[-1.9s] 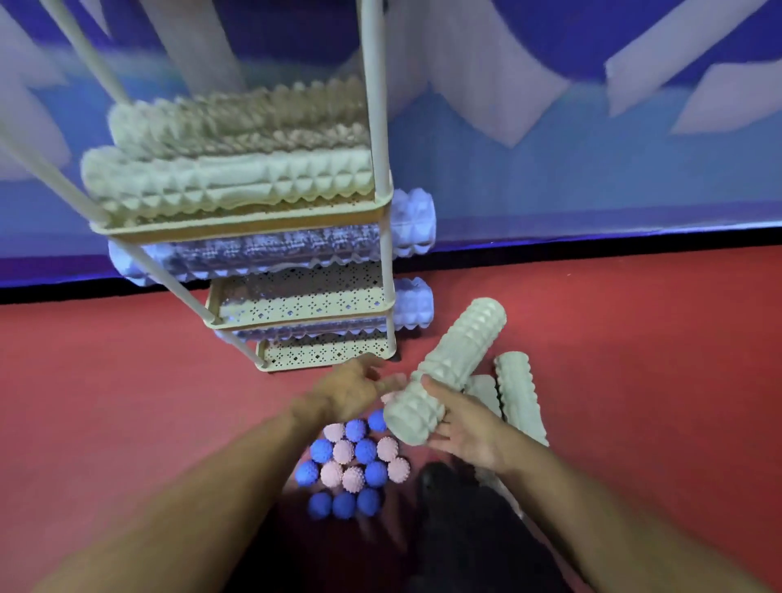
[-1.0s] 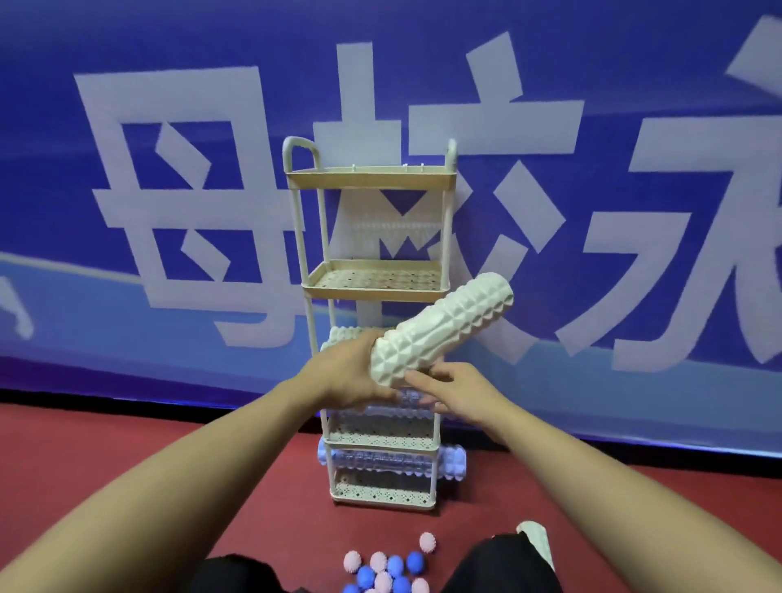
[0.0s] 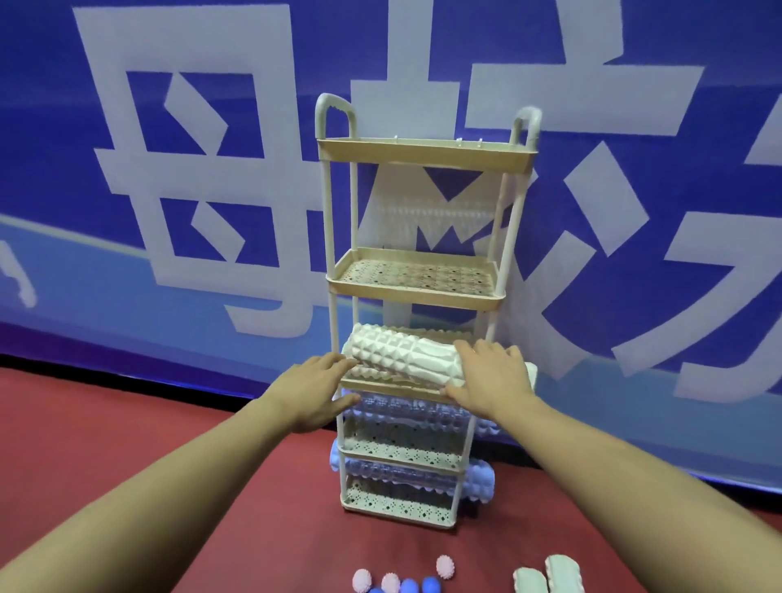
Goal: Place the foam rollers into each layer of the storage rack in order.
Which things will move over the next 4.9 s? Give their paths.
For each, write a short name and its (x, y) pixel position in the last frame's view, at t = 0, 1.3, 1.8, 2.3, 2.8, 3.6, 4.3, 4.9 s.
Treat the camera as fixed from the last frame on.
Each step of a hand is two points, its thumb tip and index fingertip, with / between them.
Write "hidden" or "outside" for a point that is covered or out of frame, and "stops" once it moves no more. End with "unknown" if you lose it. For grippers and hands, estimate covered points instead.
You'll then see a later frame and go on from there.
white foam roller: (434, 363) (408, 369) stops
white foam roller: (530, 583) (530, 583) (530, 583) (530, 583) outside (555, 501) (479, 392) (405, 298)
left hand: (361, 392)/(357, 356) (402, 400)/(393, 374) (488, 504)/(476, 504) (516, 555)/(513, 558) (497, 578)/(490, 581) (512, 487)/(499, 474) (460, 441)/(440, 380) (396, 326)/(401, 259)
right hand: (441, 385)/(462, 349) (447, 377)/(452, 358) (546, 511)/(550, 507) outside outside (544, 483)/(554, 498) (466, 401)/(459, 415) (457, 337)/(461, 264)

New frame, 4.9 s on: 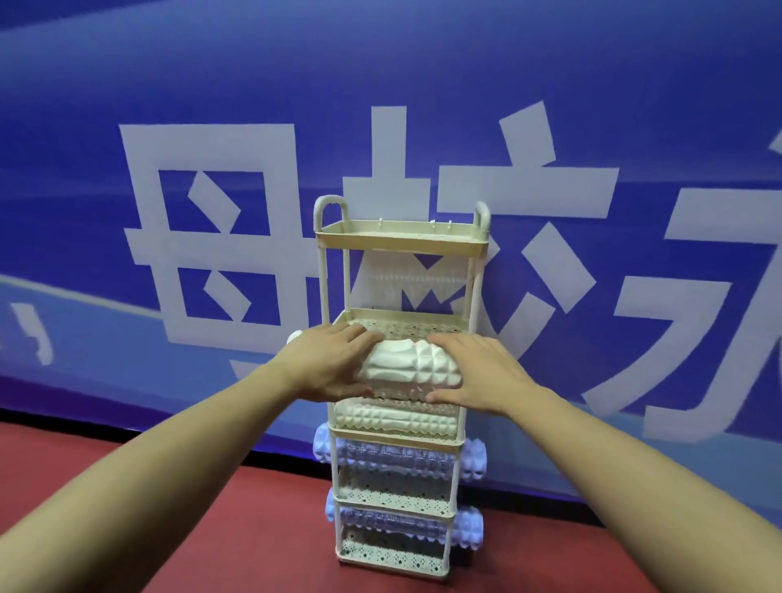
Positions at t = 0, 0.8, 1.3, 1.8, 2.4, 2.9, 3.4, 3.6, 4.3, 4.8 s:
white foam roller: (385, 362) (397, 321) (404, 313) stops
white foam roller: outside outside outside outside outside outside outside (562, 569) (494, 398) (394, 342)
left hand: (375, 389)/(380, 334) (356, 342)/(348, 319) (367, 353)/(360, 332) (410, 394)/(404, 380) (474, 548)/(467, 549) outside (487, 582)/(476, 580) (498, 538)/(487, 534) (472, 439)/(450, 389) (383, 370)/(371, 321)
right hand: (424, 397)/(428, 336) (410, 333)/(423, 303) (422, 325)/(430, 319) (436, 403)/(433, 399) (529, 585)/outside outside outside (544, 548)/(566, 562) (473, 390)/(460, 396) (418, 347)/(434, 335)

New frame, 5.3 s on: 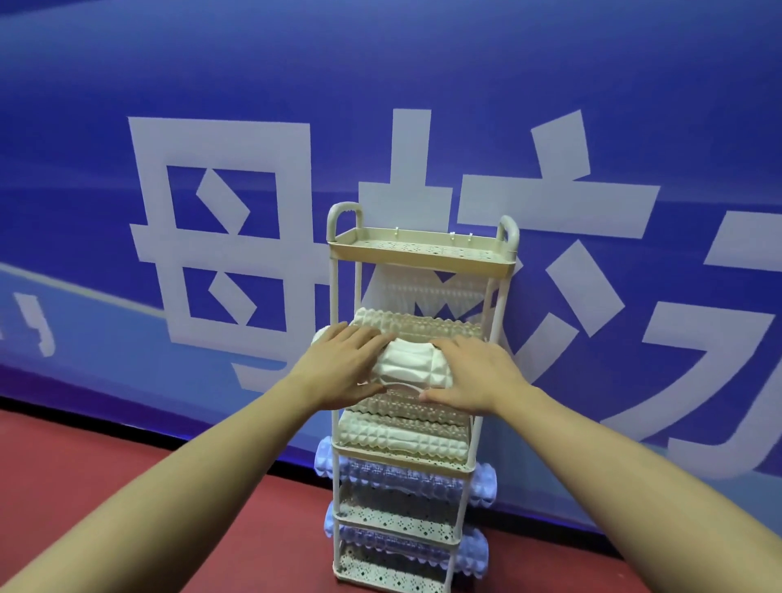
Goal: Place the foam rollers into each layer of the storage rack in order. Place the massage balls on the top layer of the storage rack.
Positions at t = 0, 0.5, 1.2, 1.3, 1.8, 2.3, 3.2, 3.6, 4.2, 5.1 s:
white foam roller: (403, 364) (412, 337) (408, 348) stops
pink spiky massage ball: outside outside outside outside outside outside outside outside outside (403, 460)
blue spiky massage ball: outside outside outside outside outside outside outside outside outside (438, 475)
blue spiky massage ball: outside outside outside outside outside outside outside hidden hidden (441, 510)
left hand: (388, 386)/(392, 333) (357, 383)/(350, 351) (354, 411)/(344, 378) (358, 422)/(349, 390) (382, 588)/(363, 574) outside outside outside outside (404, 447)/(387, 473)
right hand: (417, 394)/(429, 340) (414, 358)/(431, 321) (402, 362)/(408, 335) (396, 383)/(400, 356) outside/(454, 583) outside outside outside outside (434, 461)/(429, 468)

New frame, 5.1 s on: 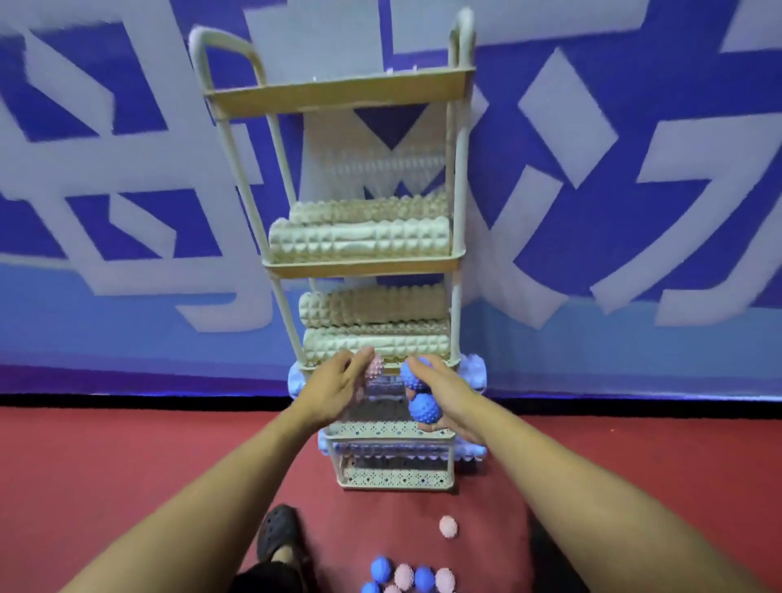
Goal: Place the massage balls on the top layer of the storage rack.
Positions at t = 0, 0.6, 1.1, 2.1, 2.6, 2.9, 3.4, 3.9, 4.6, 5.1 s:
pink spiky massage ball: (371, 364) (285, 95) (318, 31) (347, 80) stops
blue spiky massage ball: (414, 373) (400, 95) (373, 33) (377, 74) stops
blue spiky massage ball: (424, 408) (407, 153) hidden hidden hidden (422, 70) stops
blue spiky massage ball: (381, 569) (381, 569) (381, 569) (381, 569) (381, 569) (381, 569) (381, 569) (382, 568) (383, 567) (378, 529)
pink spiky massage ball: outside outside outside outside outside outside outside outside outside (460, 555)
left hand: (370, 350)/(355, 382) (282, 66)/(289, 122) (331, 32)/(308, 32) (346, 65)/(341, 80) (338, 83)/(331, 60) (348, 149)/(340, 126) (396, 477)/(384, 477) (397, 570)/(390, 576) (383, 579)/(381, 560) (385, 537)/(378, 517)
right hand: (408, 358)/(404, 367) (380, 67)/(395, 88) (354, 36)/(372, 23) (369, 65)/(379, 71) (382, 68)/(387, 45) (386, 158)/(387, 140) (430, 464)/(435, 443) (457, 581)/(461, 576) outside (447, 560)/(463, 541)

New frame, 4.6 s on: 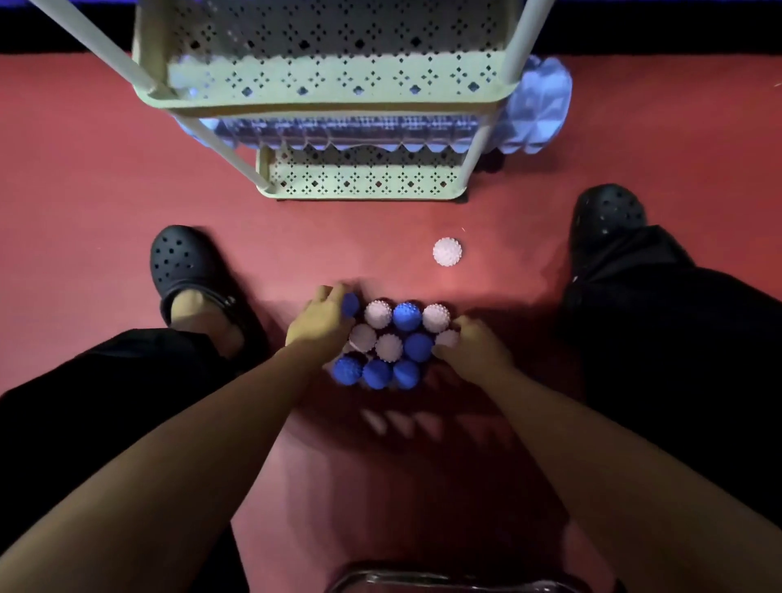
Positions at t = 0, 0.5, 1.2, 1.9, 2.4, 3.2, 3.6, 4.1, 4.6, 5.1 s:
blue spiky massage ball: (349, 304) (329, 284) hidden hidden hidden hidden hidden hidden hidden hidden
pink spiky massage ball: (447, 341) (476, 320) hidden hidden hidden hidden hidden hidden hidden hidden
pink spiky massage ball: (378, 314) (378, 314) (378, 314) (378, 314) (378, 314) (378, 314) (378, 314) (380, 312) (378, 296) hidden
pink spiky massage ball: (436, 318) (436, 318) (436, 318) (436, 318) (436, 318) (436, 318) (436, 318) (436, 319) (448, 303) hidden
left hand: (350, 321)/(346, 295) (342, 298)/(329, 262) unknown
right hand: (432, 349)/(449, 336) (454, 334)/(482, 296) unknown

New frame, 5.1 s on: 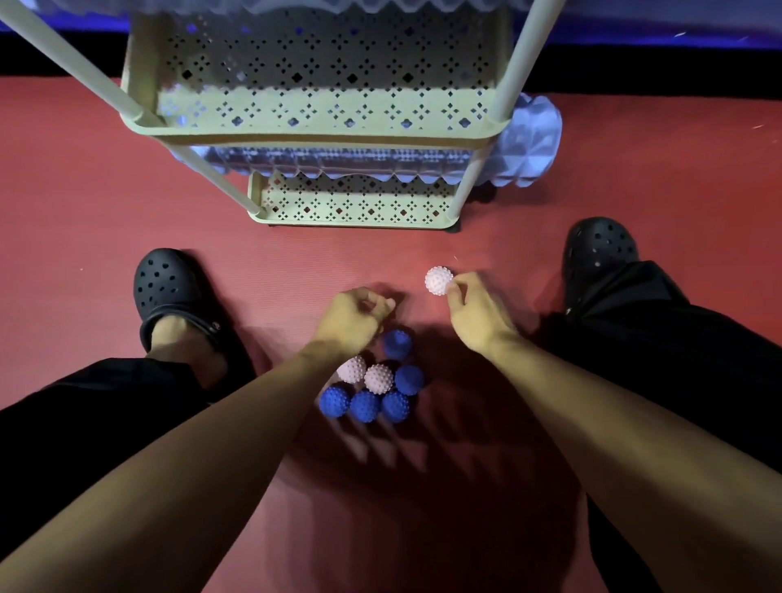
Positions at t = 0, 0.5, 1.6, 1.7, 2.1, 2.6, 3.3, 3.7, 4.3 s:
left hand: (392, 304)/(387, 309) (408, 359)/(395, 331) unknown
right hand: (452, 290)/(453, 282) (436, 296)/(441, 272) unknown

